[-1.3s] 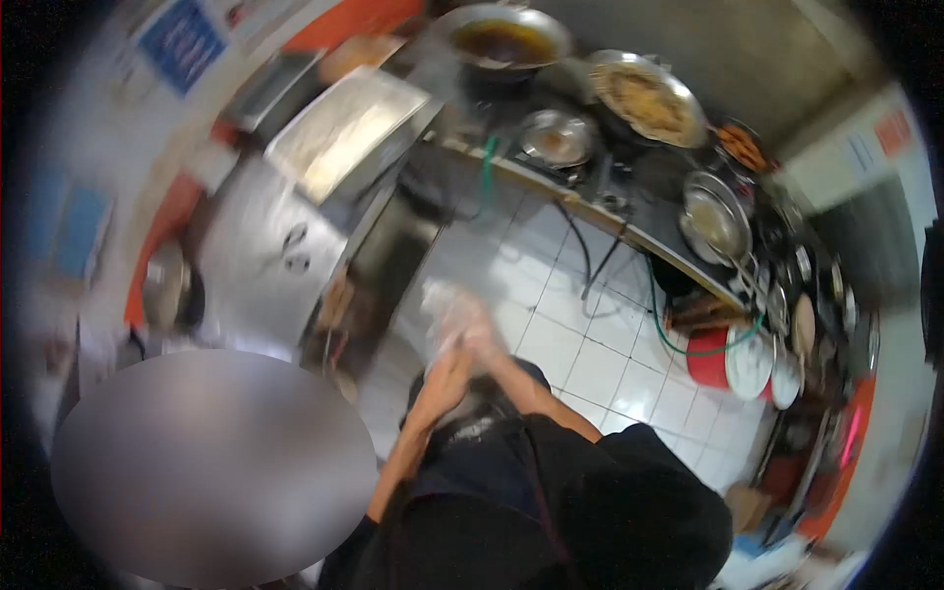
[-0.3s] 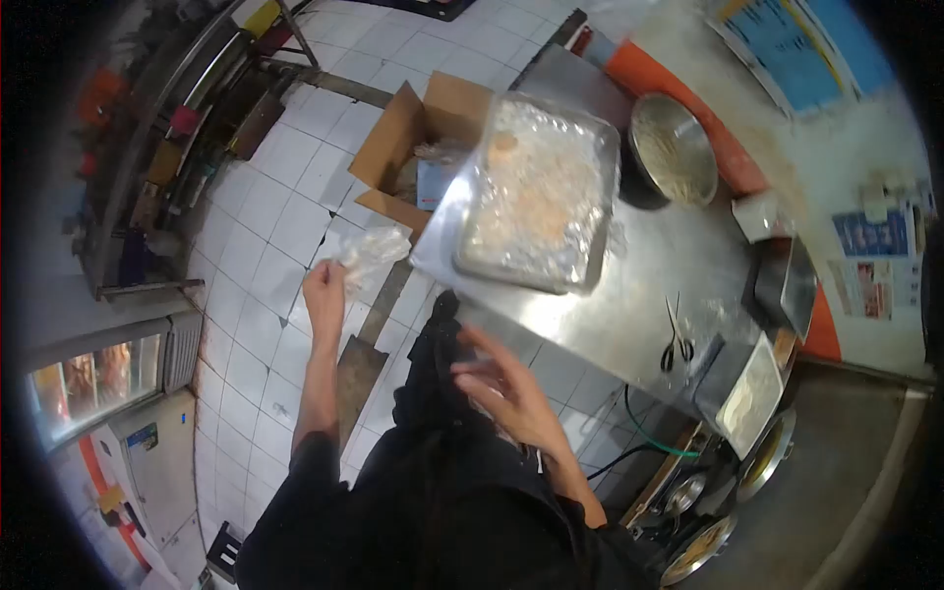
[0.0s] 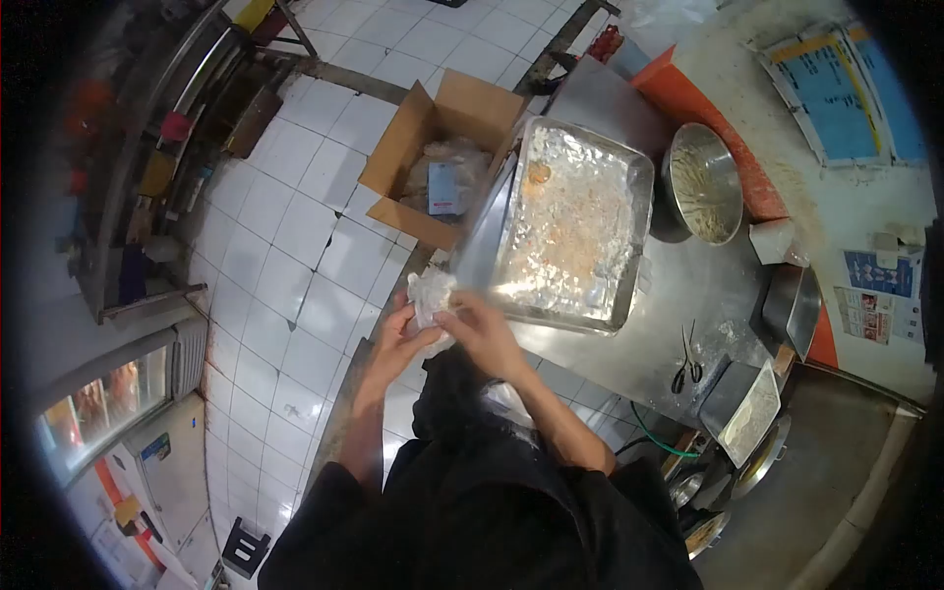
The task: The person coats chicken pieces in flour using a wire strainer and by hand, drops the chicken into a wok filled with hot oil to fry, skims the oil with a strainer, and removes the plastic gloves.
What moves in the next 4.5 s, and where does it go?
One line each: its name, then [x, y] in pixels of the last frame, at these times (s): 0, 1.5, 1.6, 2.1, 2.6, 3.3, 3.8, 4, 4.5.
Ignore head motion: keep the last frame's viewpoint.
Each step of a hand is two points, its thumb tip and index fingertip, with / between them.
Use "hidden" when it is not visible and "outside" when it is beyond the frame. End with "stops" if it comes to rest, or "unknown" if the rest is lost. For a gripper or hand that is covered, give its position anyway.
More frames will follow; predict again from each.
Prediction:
clear plastic glove: [431, 296] [598, 528] [605, 531] [678, 561] [706, 535] [751, 487] [746, 503] [723, 524] [673, 574]
left hand: [436, 324]/[439, 308] [577, 519]/[581, 510] [581, 517]/[587, 510] [658, 526]/[661, 519] [858, 413]/[861, 400] [913, 262]/[911, 243] [771, 491]/[771, 487] [680, 491]/[680, 485] [659, 529]/[656, 524]
right hand: [443, 319]/[445, 294] [610, 550]/[608, 546] [623, 556]/[621, 552] [686, 577]/[681, 575] [726, 529]/[722, 526] [765, 484]/[761, 483] [759, 504]/[754, 502] [736, 524]/[733, 524] [676, 583]/[674, 580]

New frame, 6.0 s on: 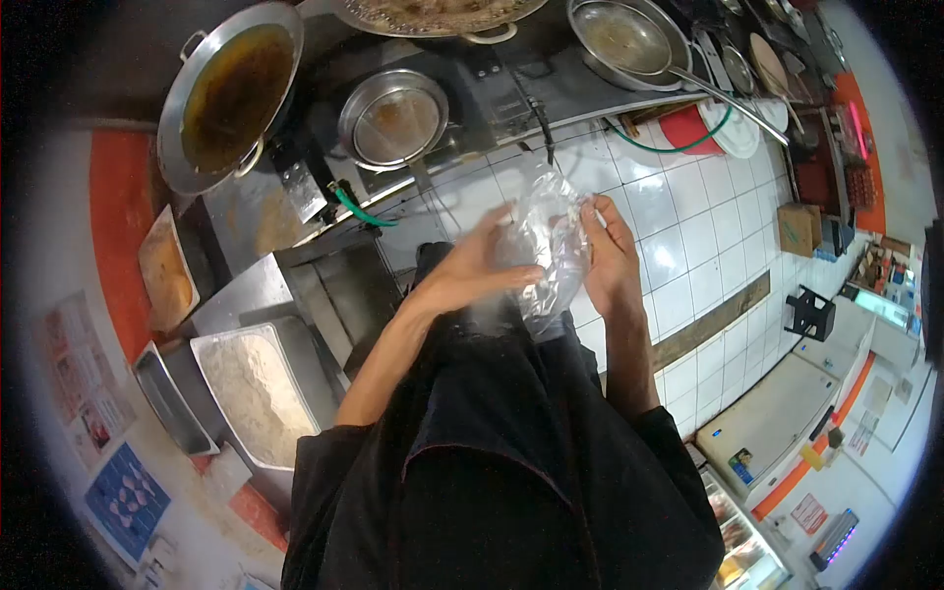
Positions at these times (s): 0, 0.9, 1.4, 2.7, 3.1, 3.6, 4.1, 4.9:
clear plastic glove: [546, 243] [588, 241] [552, 241] [562, 238] [567, 230] [600, 214] [609, 213] hidden
left hand: [525, 269]/[516, 210] [543, 237]/[544, 244] [565, 231]/[560, 241] [540, 228]/[512, 241] [554, 220]/[538, 222] [586, 272]/[579, 271] [577, 305]/[574, 298] [363, 295]/[368, 288]
right hand: [591, 210]/[577, 202] [642, 234]/[644, 212] [560, 256]/[573, 242] [600, 239]/[599, 232] [587, 262]/[578, 254] [638, 227]/[613, 195] [667, 216]/[615, 164] [438, 229]/[435, 215]

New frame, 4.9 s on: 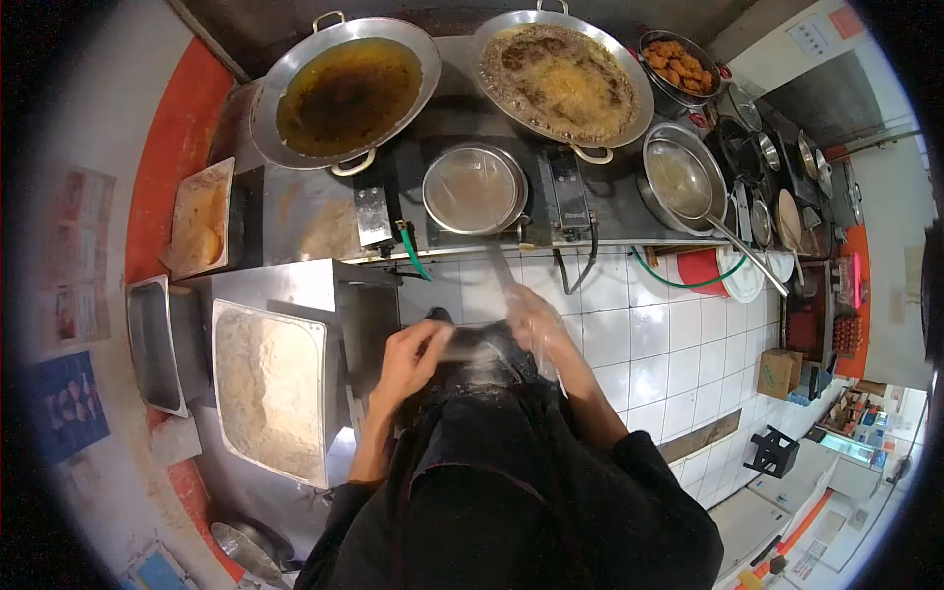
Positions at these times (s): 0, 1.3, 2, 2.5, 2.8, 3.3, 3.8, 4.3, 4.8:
wire mesh strainer: [472, 189] [637, 51] [575, 83] [603, 61] [612, 63] [628, 37] [653, 37] [533, 143] [548, 195]
left hand: [447, 333]/[449, 329] [425, 261]/[426, 259] [452, 337]/[443, 335] [436, 345]/[429, 346] [430, 336]/[423, 338] [429, 344]/[423, 344] [458, 357]/[450, 356] [467, 414]/[460, 414] [483, 418]/[478, 420]
right hand: [512, 301]/[508, 289] [668, 159]/[675, 131] [617, 131]/[610, 128] [637, 132]/[631, 129] [648, 142]/[647, 134] [681, 145]/[678, 116] [675, 159]/[677, 143] [613, 301]/[590, 296] [582, 294]/[567, 292]

